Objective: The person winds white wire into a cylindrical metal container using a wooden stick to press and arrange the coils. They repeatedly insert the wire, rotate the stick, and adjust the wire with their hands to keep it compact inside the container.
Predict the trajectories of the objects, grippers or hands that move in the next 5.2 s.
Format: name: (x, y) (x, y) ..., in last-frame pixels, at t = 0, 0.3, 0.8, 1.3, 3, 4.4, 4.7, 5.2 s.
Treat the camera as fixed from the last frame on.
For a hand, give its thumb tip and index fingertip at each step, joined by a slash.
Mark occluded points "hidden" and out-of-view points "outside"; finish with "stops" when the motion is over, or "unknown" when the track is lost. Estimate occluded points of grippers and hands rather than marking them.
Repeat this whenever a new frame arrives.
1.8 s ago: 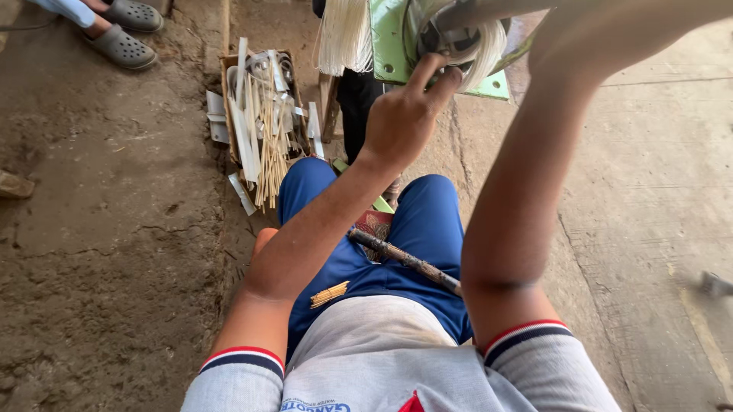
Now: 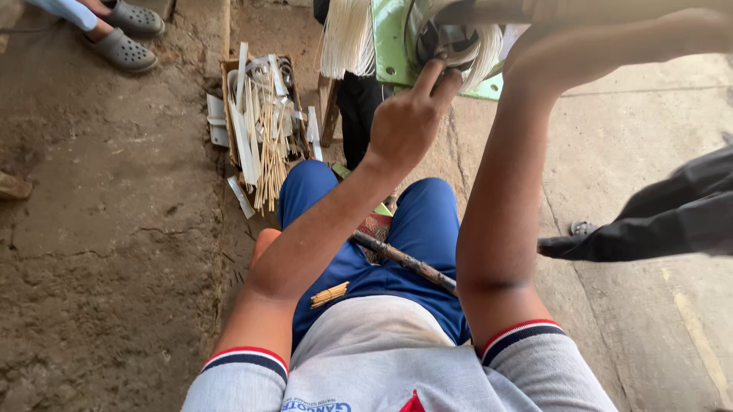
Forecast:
long wooden stick: (573, 9) (645, 72) (633, 214) (618, 266) (502, 55) (348, 137) (606, 93) (643, 137)
cylindrical metal container: (454, 25) (454, 25) (454, 25) (454, 25) (449, 34) (458, 41) (444, 41) (452, 32)
coil of white wire: (348, 34) (348, 34) (348, 34) (346, 38) (479, 128) (491, 125) stops
left hand: (441, 99)/(449, 80) (435, 100)/(452, 78) (425, 105)/(441, 88) outside (430, 19)/(425, 8) (424, 83)/(419, 74) (444, 116)/(440, 73) (463, 105)/(445, 68)
right hand: (640, 91)/outside (617, 109)/(561, 10) outside/(719, 275) outside/(711, 340) (473, 82)/(490, 66) (445, 102)/(456, 89) (488, 151)/(504, 139) (602, 146)/(601, 152)

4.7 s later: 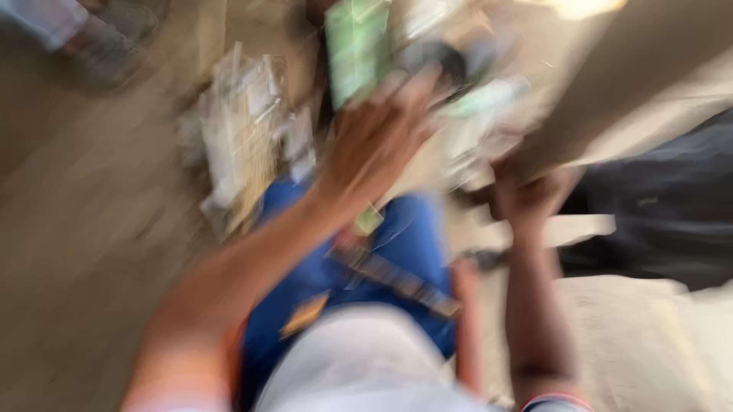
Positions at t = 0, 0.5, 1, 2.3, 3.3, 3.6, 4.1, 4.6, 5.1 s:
long wooden stick: (596, 97) (632, 144) (648, 216) (643, 189) (599, 63) (642, 136) (622, 106) (627, 50) (634, 220)
cylindrical metal container: (433, 40) (442, 30) (434, 35) (438, 26) (444, 35) (442, 11) (445, 8) (444, 14) (441, 6)
left hand: (432, 117)/(429, 73) (452, 106)/(434, 68) (451, 103)/(441, 73) (445, 98)/(431, 75) (435, 67)/(425, 69) (437, 74)/(429, 76) (446, 80)/(438, 77) (438, 75)/(432, 78) (441, 81)/(436, 76)
right hand: (475, 154)/(492, 142) (591, 152)/(589, 158) (628, 202)/(613, 202) (727, 236)/(643, 198) (587, 10)/(554, 55) (612, 65)/(578, 116) (591, 35)/(563, 81) outside/(525, 40) (623, 155)/(589, 188)

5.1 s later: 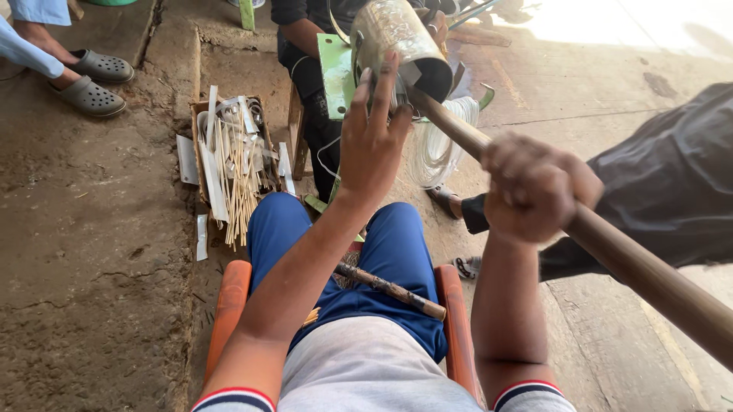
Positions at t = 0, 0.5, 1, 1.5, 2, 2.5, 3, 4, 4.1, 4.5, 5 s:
long wooden stick: (567, 217) (533, 117) (567, 210) (579, 246) (610, 290) (563, 239) (556, 190) (552, 151) (544, 148) (526, 71) (520, 101)
cylindrical metal container: (400, 51) (400, 59) (407, 61) (409, 64) (345, 36) (379, 72) (386, 65) stops
left hand: (405, 113)/(400, 109) (403, 113)/(398, 113) (405, 120)/(398, 120) (420, 66)/(385, 46) (312, 71)/(295, 82) (351, 103)/(338, 124) (375, 140)/(387, 105) (394, 132)/(382, 111) (395, 133)/(382, 109) (388, 133)/(387, 103) (380, 138)/(388, 108)
right hand: (550, 166)/(531, 194) (504, 62)/(486, 100) (539, 151)/(522, 183) (644, 263)/(595, 268) (601, 263)/(561, 277) (655, 302)/(626, 293) (664, 279)/(619, 254) (648, 262)/(552, 134) (648, 248)/(553, 129) (636, 108)/(570, 47) (634, 150)/(562, 59)

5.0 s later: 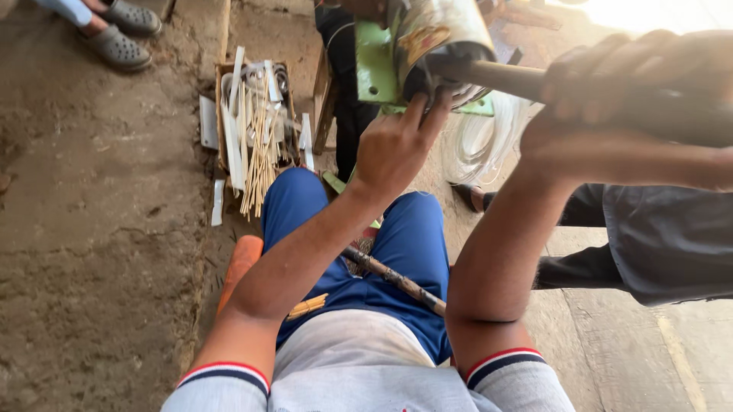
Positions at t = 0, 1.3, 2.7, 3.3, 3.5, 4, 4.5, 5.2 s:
long wooden stick: (596, 97) (568, 98) (612, 211) (603, 151) (594, 80) (586, 82) (606, 178) (592, 178)
left hand: (426, 122)/(439, 91) (423, 119)/(439, 86) (441, 121)/(437, 91) (434, 120)/(440, 93) (431, 120)/(441, 95) (423, 122)/(440, 90) (430, 117)/(443, 88) (433, 116)/(440, 95)
right hand: (724, 164)/(657, 53) (595, 154)/(536, 55) (721, 384)/(657, 226) (709, 267)/(611, 132) outside/(631, 47) (634, 124)/(558, 38) (684, 274)/(622, 164) (680, 300)/(604, 166)

